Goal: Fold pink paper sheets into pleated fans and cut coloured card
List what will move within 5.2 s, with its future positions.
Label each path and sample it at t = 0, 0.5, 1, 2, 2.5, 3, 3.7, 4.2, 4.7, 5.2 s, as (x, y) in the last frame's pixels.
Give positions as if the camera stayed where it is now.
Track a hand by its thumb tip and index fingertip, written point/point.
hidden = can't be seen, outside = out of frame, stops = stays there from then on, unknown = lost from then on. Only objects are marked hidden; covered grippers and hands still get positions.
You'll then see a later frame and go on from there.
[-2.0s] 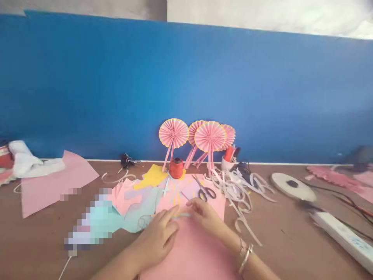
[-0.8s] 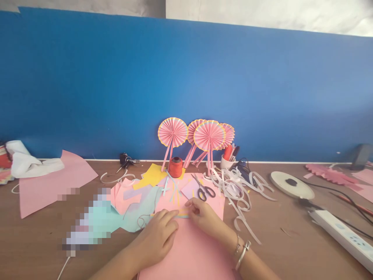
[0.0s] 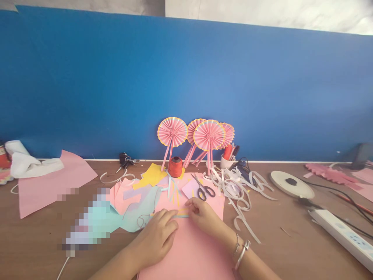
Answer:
right hand: (192, 214)/(186, 208) (193, 214)/(186, 208) (193, 214)/(186, 208) (192, 214)/(186, 208) (190, 213)/(186, 207) (192, 213)/(186, 207) (191, 214)/(186, 207) (200, 212)/(193, 206) (204, 213)/(197, 208) (206, 213)/(197, 208)

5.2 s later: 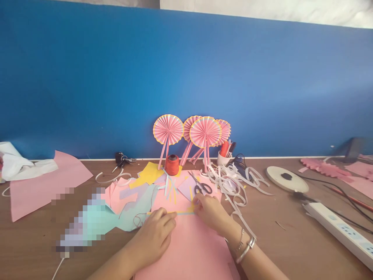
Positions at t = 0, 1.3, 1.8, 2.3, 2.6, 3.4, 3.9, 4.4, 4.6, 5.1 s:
pink paper sheet with striped edge: (178, 250) (177, 251) (175, 249) (177, 252) (180, 252) (172, 246) (169, 247) (174, 256) stops
long light blue paper strip: (179, 213) (175, 214) (171, 216) (171, 216) (171, 216) hidden hidden hidden hidden hidden
short light blue paper strip: hidden (166, 185) (164, 181) (174, 179) (183, 186) (182, 198) (194, 207) (193, 213) stops
left hand: (166, 232)/(175, 235) (170, 237)/(183, 238) (169, 241)/(174, 247) (165, 241)/(173, 244) (169, 242)/(180, 239) (180, 201)/(179, 204) (162, 196)/(169, 192) (182, 223)/(188, 224) (183, 223)/(188, 225) (183, 223)/(191, 221)
right hand: (203, 210)/(194, 205) (186, 196)/(183, 203) (166, 186)/(161, 188) (177, 180)/(175, 183) (190, 187)/(188, 193) (187, 199)/(182, 192) (201, 205)/(194, 206) (200, 208)/(195, 206) stops

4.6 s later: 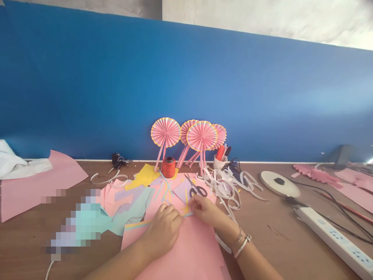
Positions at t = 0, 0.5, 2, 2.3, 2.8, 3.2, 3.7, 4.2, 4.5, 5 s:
pink paper sheet with striped edge: (167, 260) (166, 260) (171, 261) (171, 259) (171, 254) (169, 250) (163, 228) (187, 228) (180, 238) (177, 240)
left hand: (177, 225)/(182, 228) (177, 225)/(185, 223) (176, 227)/(186, 220) (176, 221)/(182, 214) (173, 214)/(174, 217) (172, 209)/(173, 215) (161, 190)/(160, 195) (150, 189)/(151, 188) (167, 205)/(169, 192) (152, 210)/(160, 196)
right hand: (195, 211)/(190, 208) (195, 212)/(189, 209) (190, 214)/(189, 216) (191, 211)/(190, 215) (193, 210)/(191, 214) (193, 198)/(192, 203) (195, 193)/(194, 198) (195, 206)/(194, 205) (195, 220)/(189, 218) (221, 193)/(220, 195)

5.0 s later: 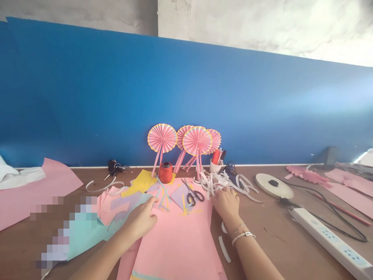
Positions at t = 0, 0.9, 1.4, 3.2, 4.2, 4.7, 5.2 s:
white tape strip: (214, 193) (188, 190) (179, 197) (181, 213) (179, 196) (173, 177) (177, 196)
left hand: (149, 217)/(157, 202) (175, 219)/(183, 198) (173, 213)/(176, 214) (149, 209)/(149, 211) (142, 197)/(149, 199) (156, 183)/(157, 189) (156, 181)/(154, 186)
right hand: (218, 197)/(217, 199) (188, 201)/(190, 205) (180, 208)/(183, 212) (219, 215)/(216, 218) (221, 187)/(220, 192) (204, 188)/(192, 178) (201, 198)/(195, 210)

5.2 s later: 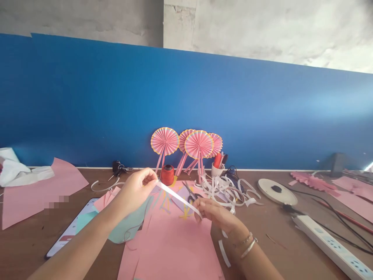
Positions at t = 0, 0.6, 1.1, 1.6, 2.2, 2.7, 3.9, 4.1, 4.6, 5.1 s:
white tape strip: (178, 197) (178, 219) (176, 222) (176, 222) (176, 222) (176, 222) (177, 222) (177, 222) (181, 223) (182, 222)
left hand: (158, 181)/(156, 186) (151, 213)/(151, 215) (147, 216)/(149, 211) (147, 218)/(149, 213) (147, 217)/(151, 213) (147, 218)/(153, 215) (149, 217)/(154, 221) stops
right hand: (201, 200)/(195, 212) (204, 223)/(195, 214) (204, 226)/(196, 217) (205, 227)/(197, 218) (204, 227)/(196, 216) (205, 227)/(197, 217) (206, 228)/(197, 216) (206, 228)/(198, 214) (212, 226)/(203, 213) (215, 223)/(210, 221)

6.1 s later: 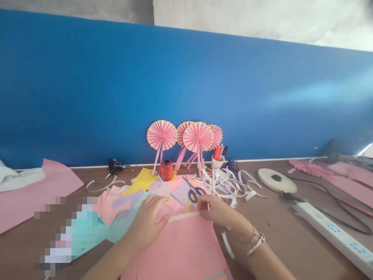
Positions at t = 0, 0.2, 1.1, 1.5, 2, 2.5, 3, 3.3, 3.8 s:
pink paper sheet with striped edge: (180, 249) (176, 247) (178, 242) (179, 239) (178, 240) (179, 241) stops
white tape strip: (181, 216) (180, 208) (142, 224) hidden hidden hidden hidden hidden hidden
left hand: (166, 213)/(169, 203) (177, 218)/(181, 207) (186, 204)/(188, 210) (185, 200)/(183, 206) (184, 202)/(186, 206) (184, 203)/(185, 211) (184, 199)/(186, 206) (187, 198)/(188, 206) (185, 199)/(189, 197)
right hand: (206, 214)/(200, 213) (195, 207)/(190, 202) (195, 204)/(192, 210) (202, 193)/(197, 190) (192, 199)/(187, 201) (193, 202)/(192, 209) (193, 195)/(193, 202) (198, 187)/(196, 196) (195, 190)/(196, 198)

